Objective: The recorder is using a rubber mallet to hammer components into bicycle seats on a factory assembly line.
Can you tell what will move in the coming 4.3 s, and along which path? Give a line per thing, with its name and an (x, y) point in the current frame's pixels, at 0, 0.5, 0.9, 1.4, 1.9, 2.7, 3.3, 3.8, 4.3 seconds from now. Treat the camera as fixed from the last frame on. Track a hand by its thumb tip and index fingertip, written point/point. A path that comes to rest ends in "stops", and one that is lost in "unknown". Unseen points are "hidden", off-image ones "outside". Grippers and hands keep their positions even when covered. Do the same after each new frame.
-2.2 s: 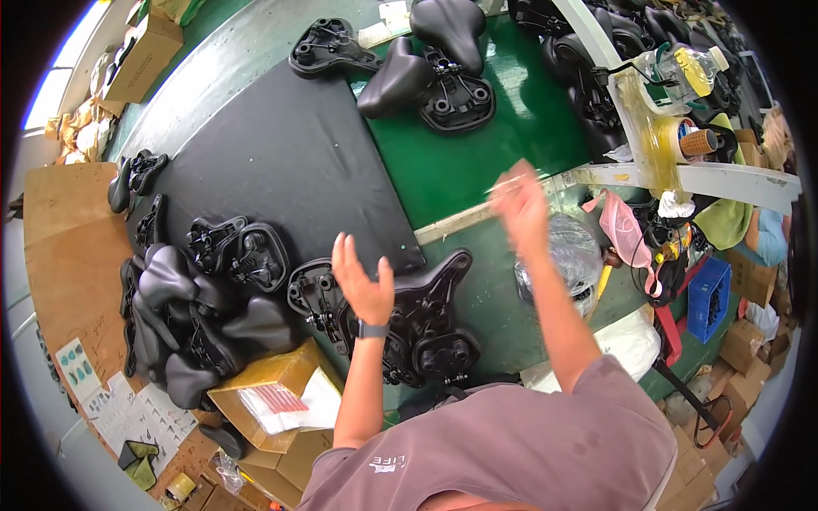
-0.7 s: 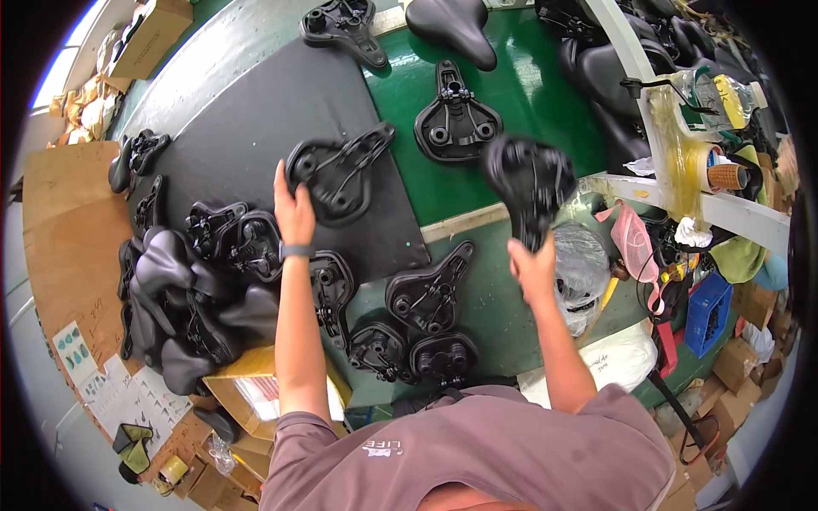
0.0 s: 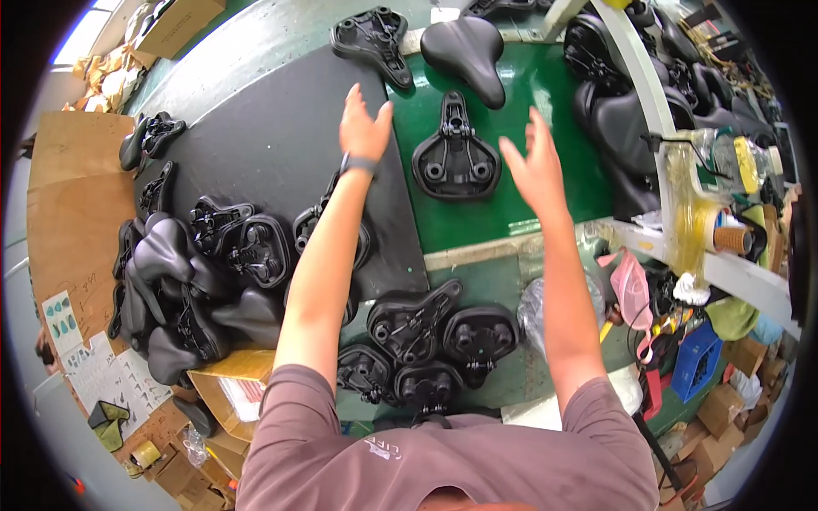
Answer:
yellow-handled mallet: (606, 330) (606, 330) (606, 330) (606, 330) (591, 330) (586, 359) (596, 333) (593, 364) (519, 390)
black bicycle seat: (373, 41) (391, 36) (362, 133) (320, 166) stops
black bicycle seat: (465, 54) (528, 128) (530, 220) (497, 274) stops
black bicycle seat: (455, 157) (455, 157) (455, 157) (468, 195) (435, 267) (411, 252) stops
handful of small black plastic parts: hidden hidden hidden hidden hidden hidden (561, 314) (479, 410) (444, 384)
left hand: (387, 108)/(351, 88) (408, 73)/(357, 48) (331, 181)/(324, 140) (472, 205)/(452, 166) (490, 287)/(487, 273) (562, 321)/(568, 314) (566, 303)/(573, 306) (485, 400)/(497, 398) (443, 379)/(448, 376)
right hand: (500, 150)/(527, 119) (547, 164)/(527, 162) (545, 262)/(527, 278) (511, 334)/(506, 336) (562, 364)/(577, 361) (566, 393)/(577, 387) (575, 364)/(587, 359) (561, 398)/(571, 388) (497, 435)/(507, 421)

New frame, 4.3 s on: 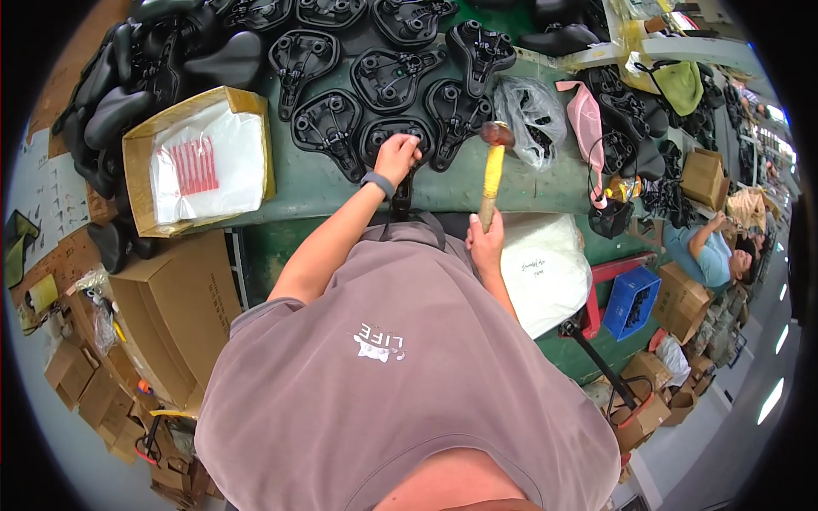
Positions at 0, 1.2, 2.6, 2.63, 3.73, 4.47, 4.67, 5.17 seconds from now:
yellow-handled mallet: (493, 166) (452, 154) (425, 141) (424, 135) (383, 93) (395, 96) (382, 101) (362, 98)
handful of small black plastic parts: (414, 149) (364, 146) (336, 147) (335, 141) (299, 127) (296, 134) (296, 136) (294, 140)
left hand: (416, 138)/(419, 142) (373, 135)/(371, 138) (330, 134)/(334, 127) (330, 127)/(335, 122) (305, 115)/(307, 106) (341, 104)/(334, 97) (335, 105)/(328, 98) (292, 132)/(292, 127)
right hand: (473, 215)/(482, 203) (449, 200)/(459, 186) (421, 191)/(426, 179) (422, 186)/(424, 176) (396, 142)/(399, 123) (407, 142)/(410, 131) (401, 141)/(404, 128) (389, 137)/(399, 125)

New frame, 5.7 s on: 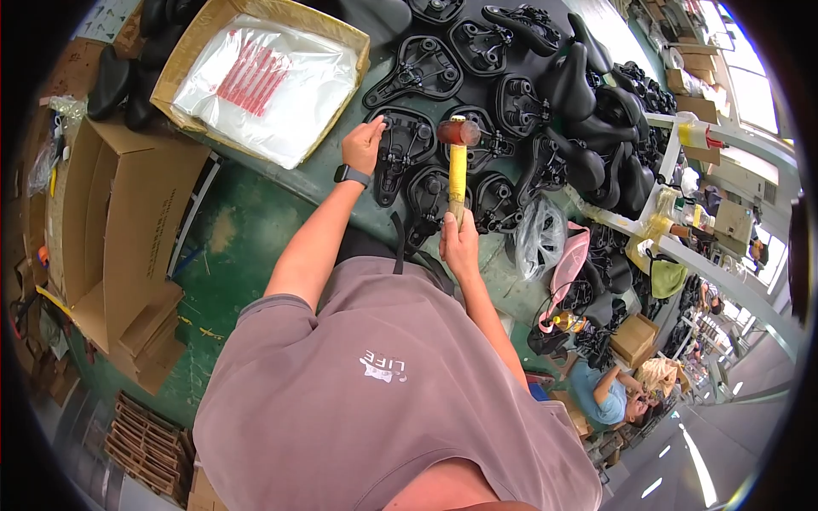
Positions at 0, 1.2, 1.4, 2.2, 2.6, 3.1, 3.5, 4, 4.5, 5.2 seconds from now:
yellow-handled mallet: (458, 162) (466, 151) (490, 149) (455, 101) (484, 88) (472, 57) (441, 71) (535, 162) (512, 158) (513, 207)
handful of small black plastic parts: hidden hidden hidden hidden (406, 53) (403, 72) (400, 87) (461, 123) hidden hidden
left hand: (387, 126)/(385, 118) (399, 114)/(395, 115) (447, 81)/(440, 74) (431, 62)/(428, 71) (412, 45)/(409, 41) (422, 48)/(420, 45) (396, 71)/(399, 70) (473, 122)/(469, 119) (466, 101)/(466, 102) (479, 150)/(479, 147)
right hand: (447, 214)/(447, 216) (439, 199)/(439, 204) (462, 193)/(460, 201) (449, 143)/(463, 146) (466, 133)/(470, 139) (457, 103)/(466, 104) (444, 110)/(458, 118) (507, 197)/(502, 207) (488, 186)/(496, 188) (484, 243)/(477, 248)

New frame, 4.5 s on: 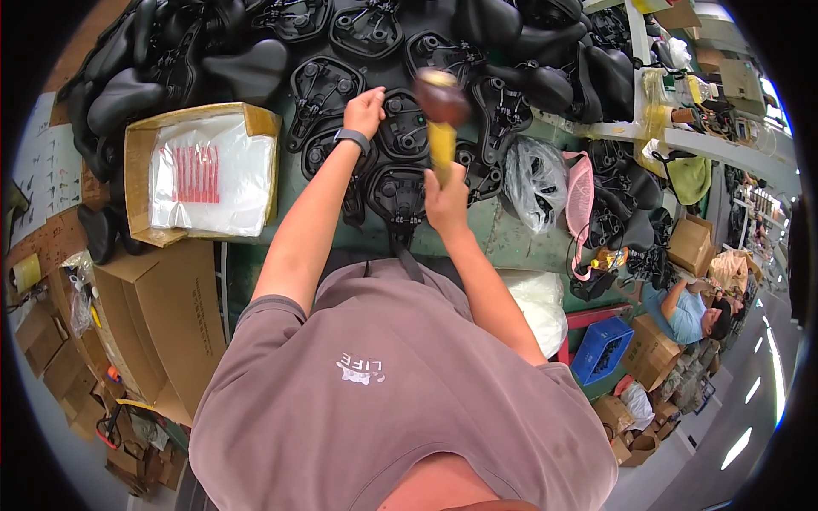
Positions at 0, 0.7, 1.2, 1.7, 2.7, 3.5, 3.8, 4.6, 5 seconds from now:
yellow-handled mallet: (441, 128) (472, 174) (464, 178) (443, 171) (430, 167) (519, 225) (505, 207) (497, 209) (518, 233)
left hand: (381, 91)/(386, 91) (417, 131)/(419, 128) (410, 137)/(413, 135) (412, 136)/(413, 134) (370, 161)/(369, 150) (465, 156)/(469, 148) (458, 160)/(466, 153) (360, 110)/(358, 112) (346, 108)/(343, 106)
right hand: (428, 169)/(441, 165) (455, 225)/(455, 231) (450, 226)/(451, 236) (434, 217)/(437, 224) (428, 213)/(441, 215) (498, 260)/(492, 269) (487, 246)/(485, 253) (480, 247)/(479, 256) (495, 265)/(488, 271)

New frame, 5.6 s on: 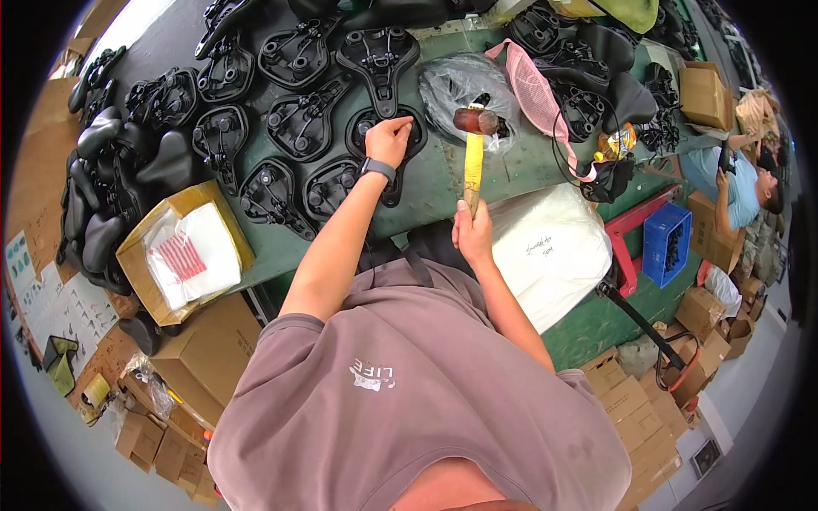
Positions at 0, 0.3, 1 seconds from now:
yellow-handled mallet: (474, 152) (455, 148) (445, 175)
left hand: (408, 126)/(407, 115) (406, 126)/(405, 120) (292, 206)/(264, 208)
right hand: (461, 200)/(463, 212) (448, 197)/(454, 200) (420, 212)/(440, 199)

